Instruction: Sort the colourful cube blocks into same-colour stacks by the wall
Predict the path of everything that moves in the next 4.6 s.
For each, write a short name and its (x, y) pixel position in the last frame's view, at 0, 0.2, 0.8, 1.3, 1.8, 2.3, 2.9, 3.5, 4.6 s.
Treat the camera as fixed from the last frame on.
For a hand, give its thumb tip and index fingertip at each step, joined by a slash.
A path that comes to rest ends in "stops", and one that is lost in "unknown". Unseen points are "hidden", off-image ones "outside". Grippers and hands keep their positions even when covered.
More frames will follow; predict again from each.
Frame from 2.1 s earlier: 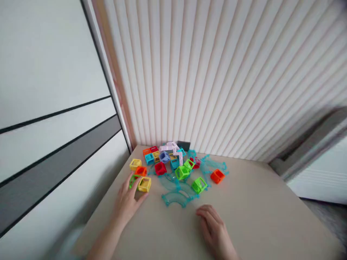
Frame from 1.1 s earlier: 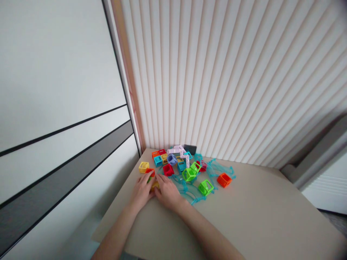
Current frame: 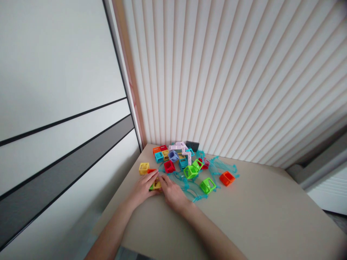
green cube block: (151, 188) (152, 188) (146, 193) (140, 195) (180, 187) (192, 185) (194, 191) (192, 192) (195, 188)
green cube block: (208, 186) (208, 186) (208, 186) (208, 186) (208, 186) (208, 186) (209, 186) (209, 186) (220, 185)
left hand: (155, 188)/(160, 173) (155, 190)/(160, 174) (146, 191)/(154, 176) (144, 194)/(141, 186) (184, 185)/(183, 176) (194, 187)/(194, 176) (189, 190)/(195, 179) (192, 194)/(192, 183) (200, 195)/(194, 181)
right hand: (167, 189)/(157, 175) (168, 190)/(157, 176) (164, 185)/(158, 174) (161, 188)/(159, 175) (207, 191)/(201, 183) (208, 191)/(208, 182) (212, 191)/(209, 183) (213, 190)/(209, 182) (223, 184)/(219, 181)

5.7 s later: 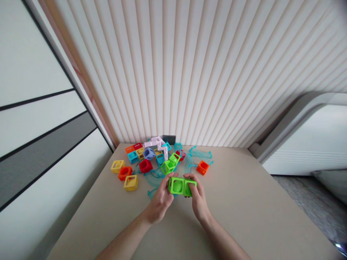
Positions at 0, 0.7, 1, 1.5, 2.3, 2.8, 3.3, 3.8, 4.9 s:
green cube block: (177, 186) (173, 192) (180, 192) (209, 199) (222, 196) (198, 188) (196, 194) (190, 170) (181, 156)
green cube block: (190, 188) (187, 191) (193, 196) (219, 202) (221, 200) (210, 194) (210, 199) (202, 175) (189, 161)
left hand: (173, 195)/(174, 175) (176, 201)/(172, 184) (186, 202)/(184, 183) (212, 207)/(210, 188) (232, 211)/(223, 188) (185, 179)/(186, 163) (169, 171)/(163, 159) (169, 170)/(167, 165) (165, 167)/(164, 166)
right hand: (189, 182)/(185, 180) (180, 195)/(184, 182) (187, 206)/(193, 183) (213, 218)/(225, 186) (209, 217)/(233, 186) (199, 207)/(213, 184) (205, 208)/(212, 187) (197, 173)/(198, 166) (186, 158)/(186, 157)

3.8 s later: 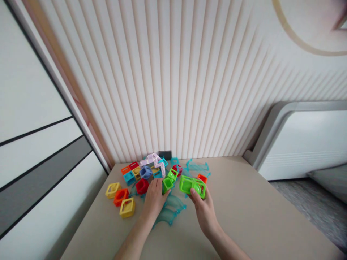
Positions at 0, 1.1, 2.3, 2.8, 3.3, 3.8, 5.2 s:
green cube block: (187, 185) (177, 171) (174, 179) (177, 177) (175, 178) (177, 178) hidden
green cube block: (199, 188) (185, 175) (186, 185) (188, 183) (187, 184) (190, 183) hidden
green cube block: (168, 184) (160, 184) (164, 186) (166, 189) (166, 191) (168, 192) hidden
left hand: (166, 187)/(164, 182) (162, 185)/(160, 184) (167, 190)/(162, 177) (171, 191)/(166, 183) (171, 190)/(169, 182) (172, 193)/(170, 184) unknown
right hand: (193, 188)/(194, 180) (181, 173)/(181, 172) (181, 185)/(183, 180) (183, 182)/(183, 179) (182, 184)/(185, 177) (184, 182)/(187, 177) (169, 177)/(173, 171)

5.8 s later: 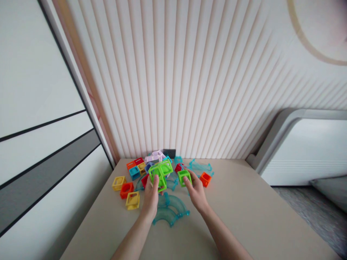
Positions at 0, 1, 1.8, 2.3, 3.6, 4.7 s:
green cube block: (156, 172) (173, 185) (172, 184) (175, 188) (181, 201) (178, 202)
green cube block: (166, 168) (185, 181) (184, 184) (189, 187) (195, 200) (189, 192)
green cube block: (160, 184) (176, 200) (172, 199) (176, 203) (181, 224) (189, 222)
green cube block: (184, 178) (187, 196) (184, 199) (189, 204) (198, 224) (200, 207)
left hand: (157, 174)/(160, 174) (177, 186)/(179, 183) (175, 186)/(170, 176) (179, 193)/(173, 177) (186, 227)/(176, 190) (178, 213)/(170, 186)
right hand: (183, 176)/(183, 169) (191, 187)/(189, 175) (188, 191)/(186, 177) (190, 192)/(190, 178) (195, 204)/(190, 185) (186, 208)/(187, 178)

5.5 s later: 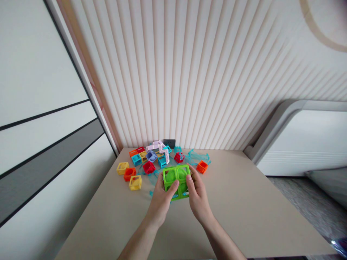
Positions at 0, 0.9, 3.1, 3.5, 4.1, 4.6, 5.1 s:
green cube block: (170, 176) (171, 176) (234, 150) (231, 146) stops
green cube block: (184, 173) (185, 173) (243, 151) (239, 145) stops
green cube block: (172, 192) (173, 193) (234, 156) (232, 150) stops
green cube block: (185, 190) (186, 190) (242, 156) (240, 149) stops
right hand: (188, 174)/(185, 165) (190, 176)/(186, 166) (232, 152)/(248, 149) (229, 151)/(241, 148) (227, 152)/(245, 150) (220, 166)/(224, 159) (213, 170)/(214, 163)

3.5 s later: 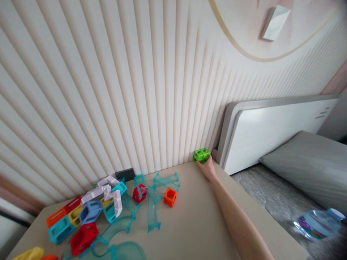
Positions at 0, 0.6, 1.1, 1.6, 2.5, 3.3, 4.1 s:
right hand: (197, 161)/(208, 154) (196, 163)/(212, 155) (190, 187)/(193, 175) (183, 195)/(183, 184) (182, 197)/(182, 187) (182, 196)/(182, 187) outside

